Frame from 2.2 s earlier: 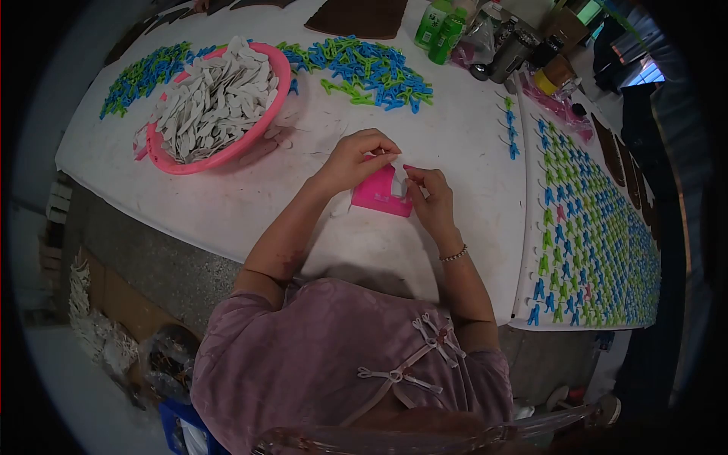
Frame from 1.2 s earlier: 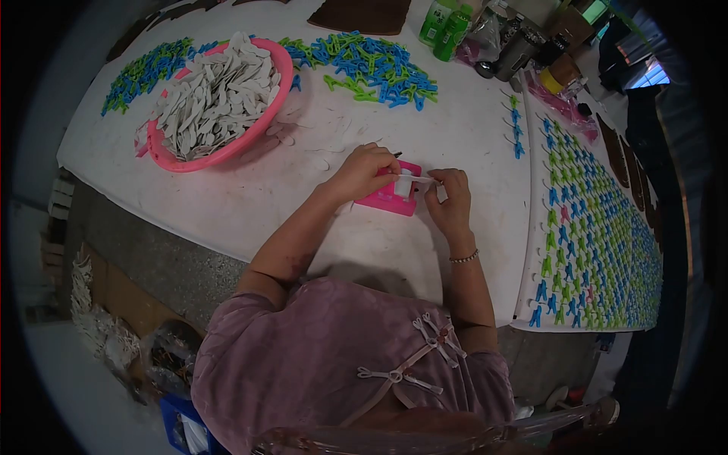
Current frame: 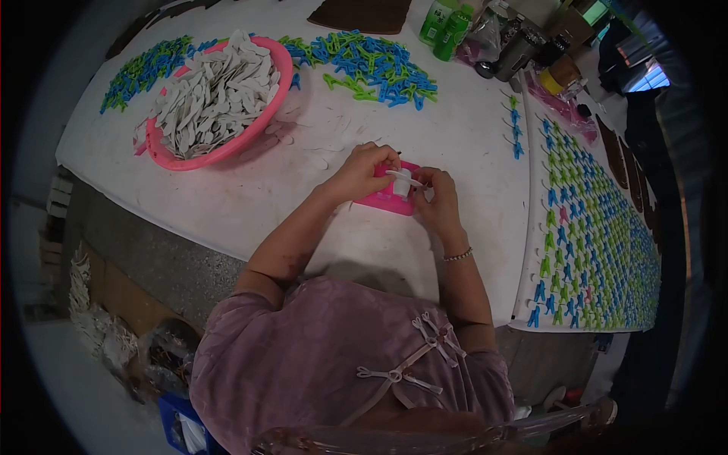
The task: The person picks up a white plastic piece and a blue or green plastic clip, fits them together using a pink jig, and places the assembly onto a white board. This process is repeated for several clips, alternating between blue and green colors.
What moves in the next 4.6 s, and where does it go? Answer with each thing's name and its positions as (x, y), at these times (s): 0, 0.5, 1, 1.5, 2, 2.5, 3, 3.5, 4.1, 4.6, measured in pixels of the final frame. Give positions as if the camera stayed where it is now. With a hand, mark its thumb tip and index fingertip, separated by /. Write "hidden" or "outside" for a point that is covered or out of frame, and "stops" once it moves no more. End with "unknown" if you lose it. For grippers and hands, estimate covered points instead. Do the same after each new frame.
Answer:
white flat strip piece: (405, 177) (420, 180) (389, 147) (373, 143) (386, 151) (392, 154) (504, 155) (518, 161) stops
blue plastic clip: hidden hidden hidden (419, 125) (413, 164) (401, 166) (508, 168) (521, 169) stops
white flat strip piece: hidden hidden hidden hidden hidden hidden hidden hidden (335, 132) (391, 149)
left hand: (391, 179)/(395, 167) (405, 182)/(407, 171) (385, 161)/(381, 144) (373, 154)/(369, 137) (383, 170)/(381, 147) (382, 174)/(385, 153) (373, 153)/(375, 131) (334, 151)/(328, 137) (335, 138)/(332, 129) (372, 140)/(376, 133)
right hand: (420, 189)/(419, 172) (436, 187)/(438, 166) (428, 122)/(428, 108) (418, 117)/(421, 116) (421, 181)/(425, 164) (412, 183)/(414, 167) (509, 178)/(502, 180) (521, 174)/(517, 175) (524, 171)/(517, 177) (417, 171)/(418, 159)

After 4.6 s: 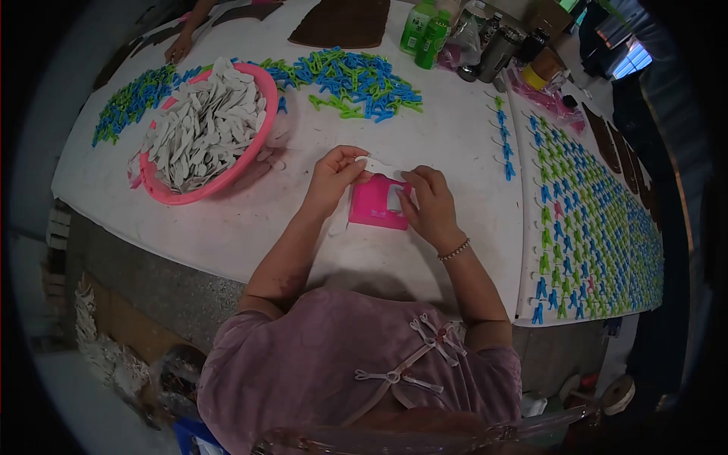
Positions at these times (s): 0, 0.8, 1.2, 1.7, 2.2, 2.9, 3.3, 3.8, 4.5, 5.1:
white flat strip piece: (381, 168) (384, 186) (397, 193) (413, 191) (399, 186) (401, 193) (414, 190) (370, 163) (368, 168) (379, 180)
blue plastic clip: hidden hidden hidden hidden hidden hidden hidden (383, 116) (412, 156) (395, 192)
left hand: (361, 161)/(365, 153) (373, 182)/(376, 175) (380, 194)/(377, 190) (397, 199)/(394, 194) (393, 193)/(390, 179) (386, 195)/(386, 184) (403, 199)/(403, 186) (374, 179)/(365, 160) (372, 188)/(370, 169) (379, 202)/(381, 176)
right hand: (407, 187)/(407, 176) (399, 196)/(398, 188) (416, 202)/(412, 195) (423, 195)/(426, 179) (401, 196)/(401, 177) (417, 203)/(415, 187) (430, 195)/(427, 178) (394, 134)/(388, 125) (421, 168)/(423, 150) (406, 202)/(408, 184)

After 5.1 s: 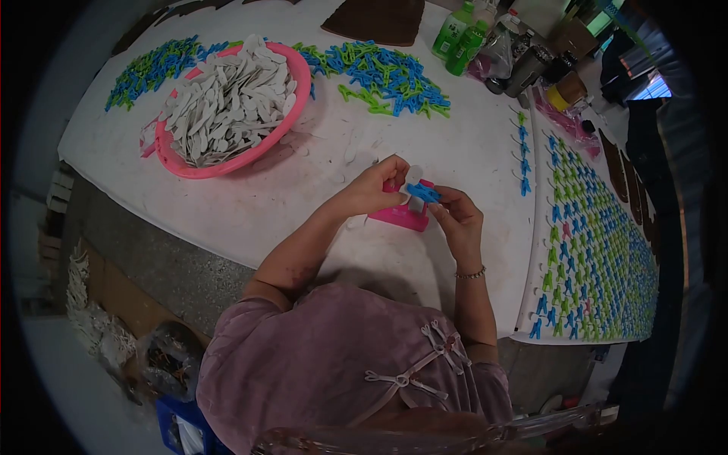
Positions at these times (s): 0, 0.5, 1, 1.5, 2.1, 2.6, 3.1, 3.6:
white flat strip piece: (412, 180) (483, 185) (523, 207) (525, 200) stops
blue plastic clip: (423, 193) (489, 195) (526, 213) stops
white flat strip piece: hidden hidden (359, 142) (359, 144) (405, 162) (410, 179) (411, 184) (419, 195)
left hand: (404, 201)/(409, 176) (363, 156)/(352, 142) (353, 157)/(345, 147) (351, 156)/(345, 147) (384, 157)/(387, 154) (396, 172)/(400, 165) (402, 177)/(407, 169) (405, 192)/(404, 187)
right hand: (432, 204)/(435, 187) (498, 203)/(489, 204) (528, 219)/(522, 217) (529, 211)/(523, 211) (455, 186)/(461, 174) (427, 196)/(426, 185) (423, 196)/(422, 189) (437, 207)/(436, 199)

